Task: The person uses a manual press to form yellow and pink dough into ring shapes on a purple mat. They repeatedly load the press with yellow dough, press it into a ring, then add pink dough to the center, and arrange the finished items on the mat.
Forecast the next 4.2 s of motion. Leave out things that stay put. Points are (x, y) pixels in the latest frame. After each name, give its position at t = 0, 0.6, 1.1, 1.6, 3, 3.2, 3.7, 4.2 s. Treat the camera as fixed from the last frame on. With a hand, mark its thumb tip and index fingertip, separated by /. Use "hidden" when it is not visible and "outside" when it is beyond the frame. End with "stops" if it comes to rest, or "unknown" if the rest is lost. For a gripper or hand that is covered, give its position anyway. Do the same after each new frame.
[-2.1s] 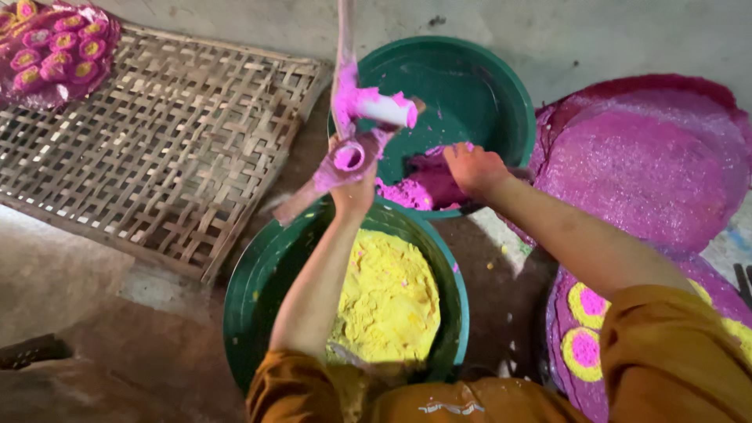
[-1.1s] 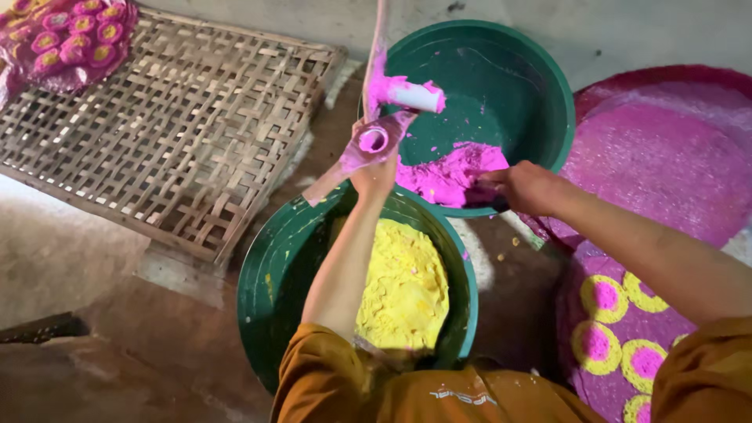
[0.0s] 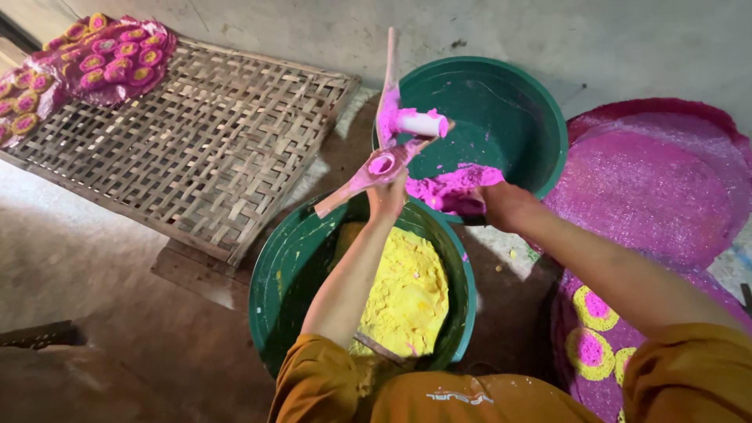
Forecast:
pink-stained wooden dough press: (383, 153) (354, 150) (400, 200) (338, 202) (381, 238) (384, 261) (373, 265) (358, 246)
pink-coated spatula: (476, 188) (492, 191) (453, 204) (431, 201) (513, 202) (490, 249) (476, 254) (485, 253)
left hand: (404, 172)/(396, 158) (377, 158)/(360, 149) (400, 217)/(390, 191) (350, 214)/(347, 203) (406, 249)/(389, 231) (410, 280)/(403, 254) (393, 283)/(387, 260) (365, 256)/(358, 217)
right hand: (490, 210)/(480, 201) (492, 201)/(473, 190) (461, 219)/(455, 217) (448, 222)/(432, 195) (436, 248)/(422, 239) (436, 279)/(424, 262) (415, 280)/(406, 268) (412, 267)/(399, 248)

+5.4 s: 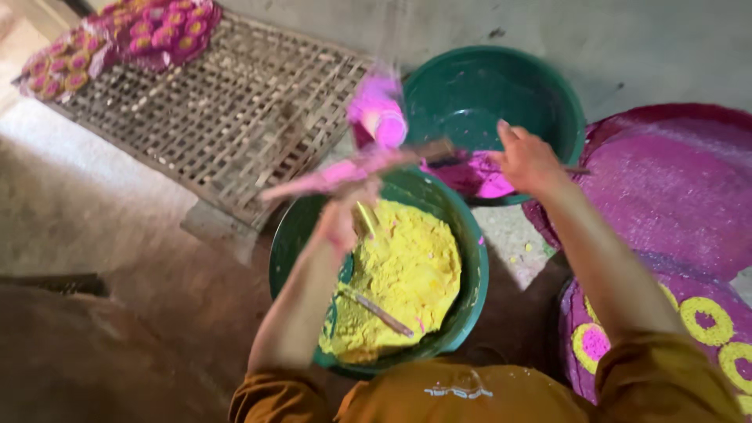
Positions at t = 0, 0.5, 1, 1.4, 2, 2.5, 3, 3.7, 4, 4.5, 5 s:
pink-stained wooden dough press: (362, 159) (541, 268) (604, 328) outside outside (697, 359) outside outside (665, 350) (639, 321) (623, 317)
pink-coated spatula: (523, 166) (576, 146) stops
round black basket tray: (658, 340) (658, 340) (658, 340) (629, 337) (588, 309) (660, 300) (597, 308) (606, 301) (627, 301) stops
purple mat with dough rings: (670, 341) (670, 341) (670, 341) (641, 334) (595, 311) (660, 302) (601, 310) (612, 305) (635, 308) stops
left hand: (368, 196)/(375, 186) (527, 299)/(526, 268) (537, 234)/(495, 228) (537, 364)/(501, 317) (513, 232)/(511, 228) (573, 239)/(607, 228) (540, 372)/(545, 362) (545, 354)/(543, 331) (560, 283)/(557, 259) (560, 241)/(580, 240) (546, 235)/(567, 241)
right hand: (492, 148)/(496, 112) (614, 305)/(622, 301) (655, 395)/(613, 298) outside/(751, 417) outside/(725, 388) outside/(686, 396) outside outside outside/(664, 387) (703, 349)/(662, 377) (661, 348)/(648, 375)

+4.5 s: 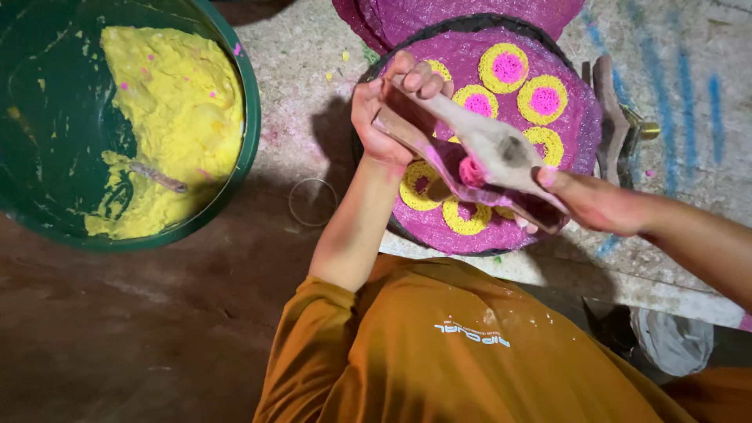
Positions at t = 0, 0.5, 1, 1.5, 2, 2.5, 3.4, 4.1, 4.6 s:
pink-stained wooden dough press: (484, 162) (468, 161) (525, 193) (516, 184) (582, 183) (581, 183) (581, 168) (648, 253) (661, 281)
round black basket tray: (472, 135) (472, 135) (472, 135) (472, 135) (472, 135) (472, 135) (472, 135) (477, 141) (470, 151)
purple mat with dough rings: (482, 139) (482, 139) (482, 139) (482, 139) (482, 139) (482, 139) (482, 139) (482, 139) (483, 162)
left hand: (376, 84)/(402, 76) (359, 79)/(386, 82) (432, 105)/(456, 103) (434, 90)/(456, 98) (505, 81)/(526, 87) (525, 65)/(545, 82) (543, 20)/(586, 47) (380, 140)/(368, 124) (386, 122)/(381, 112)
right hand: (549, 172)/(516, 203) (510, 182)/(503, 206) (579, 210)/(555, 247) (554, 208)/(542, 235) (624, 210)/(598, 240) (619, 210)/(587, 236) (604, 194)/(572, 215) (621, 273)/(655, 290) (574, 178)/(587, 169)

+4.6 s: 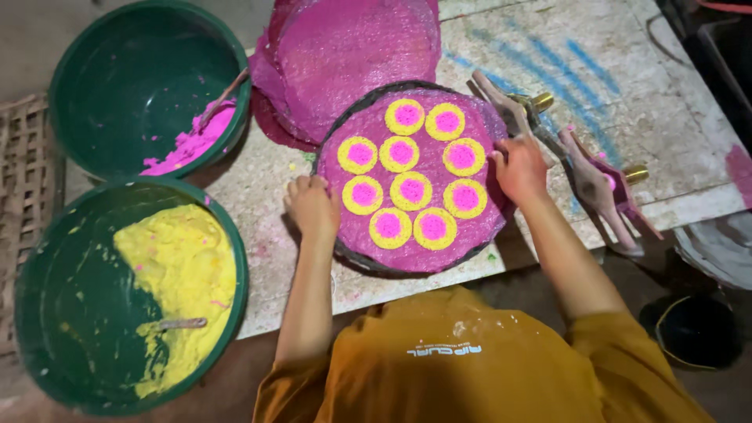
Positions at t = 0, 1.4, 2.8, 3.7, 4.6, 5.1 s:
yellow-stained wooden dough press: (513, 112) (513, 112) (580, 63) (477, 375) (103, 396) (122, 384)
white plastic ring mold: hidden hidden (334, 259) (405, 238) stops
purple mat with dough rings: (414, 179) (643, 39) (586, 52) (586, 52) hidden hidden
left hand: (334, 190)/(326, 185) outside (322, 260)/(321, 262) (450, 391)/(452, 365) (132, 414)/(100, 408) (130, 388)/(95, 402)
right hand: (495, 155)/(500, 143) (716, 31)/(747, 1) (588, 115)/(581, 110) (534, 389)/(498, 344) (180, 329)/(157, 308) (172, 274)/(184, 264)

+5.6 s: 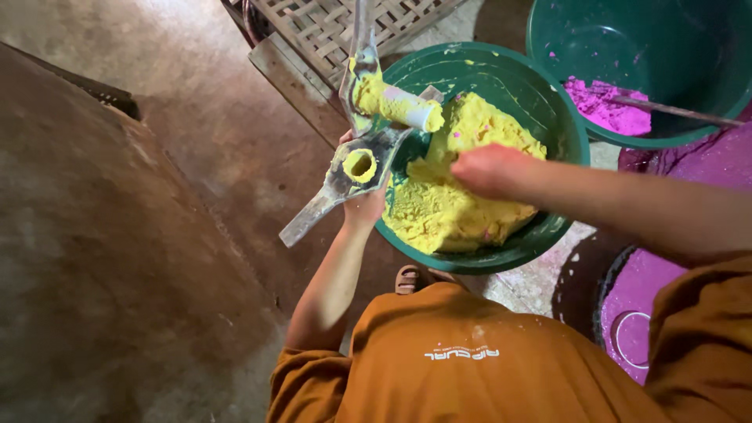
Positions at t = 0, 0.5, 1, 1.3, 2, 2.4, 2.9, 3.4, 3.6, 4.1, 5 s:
yellow-stained wooden dough press: (362, 146) (363, 149) (362, 150) (344, 138) (474, 194) (423, 169) (435, 159) (471, 182) (460, 199) (468, 208) (415, 172)
yellow-coated spatula: (439, 177) (431, 167) (428, 197) (461, 133) (575, 226) (576, 226) (535, 203) (591, 216) hidden hidden (558, 215)
left hand: (390, 162)/(378, 141) (392, 163)/(383, 144) (388, 164)/(376, 143) (370, 154)/(364, 140) (474, 207)/(476, 158) (452, 191)/(446, 151) (455, 180)/(446, 139) (465, 179)/(460, 129) (487, 220)/(488, 174) (488, 229)/(492, 185) (437, 181)/(433, 150)
right hand: (466, 178)/(474, 184) (455, 198)/(450, 186) (455, 201)/(445, 186) (487, 144)/(472, 139) (597, 240)/(564, 216) (629, 262)/(601, 226) (547, 235)/(535, 201) (589, 220)/(563, 205) (541, 235)/(535, 216) (547, 252)/(543, 236) (597, 246)/(574, 210)

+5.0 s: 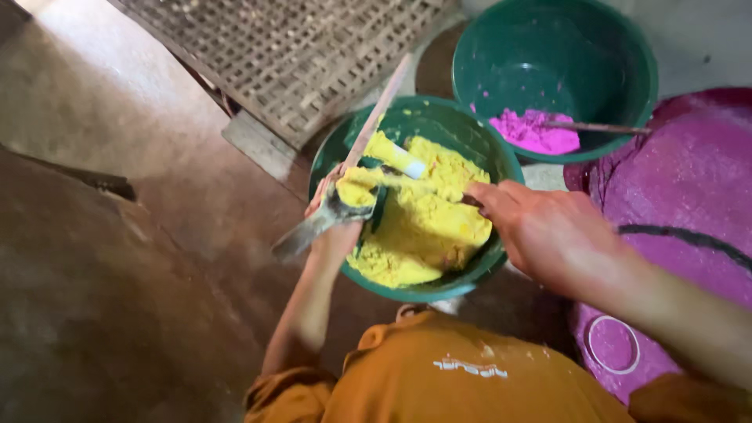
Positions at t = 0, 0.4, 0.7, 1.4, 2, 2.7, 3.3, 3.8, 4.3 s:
yellow-stained wooden dough press: (353, 186) (364, 169) (382, 169) (404, 156) (665, 331) (655, 341) (722, 322) (684, 340) (660, 307)
yellow-coated spatula: (447, 193) (430, 232) (439, 214) (481, 211) (481, 177) stops
white plastic ring mold: (613, 344) (613, 344) (613, 344) (613, 344) hidden hidden (583, 296) (655, 270) (655, 270)
left hand: (373, 191)/(363, 166) (375, 177)/(368, 151) (397, 181)/(383, 154) (413, 210)/(413, 186) (636, 343)/(623, 307) (620, 216)/(682, 204) (580, 275)/(573, 258) (625, 234)/(686, 209) (589, 214)/(609, 201)
right hand: (492, 215)/(472, 190) (457, 250)/(439, 222) (454, 230)/(442, 204) (483, 216)/(502, 175) (743, 388)/outside outside/(695, 411) outside/(718, 365) outside/(696, 418) (736, 346)/(696, 369)

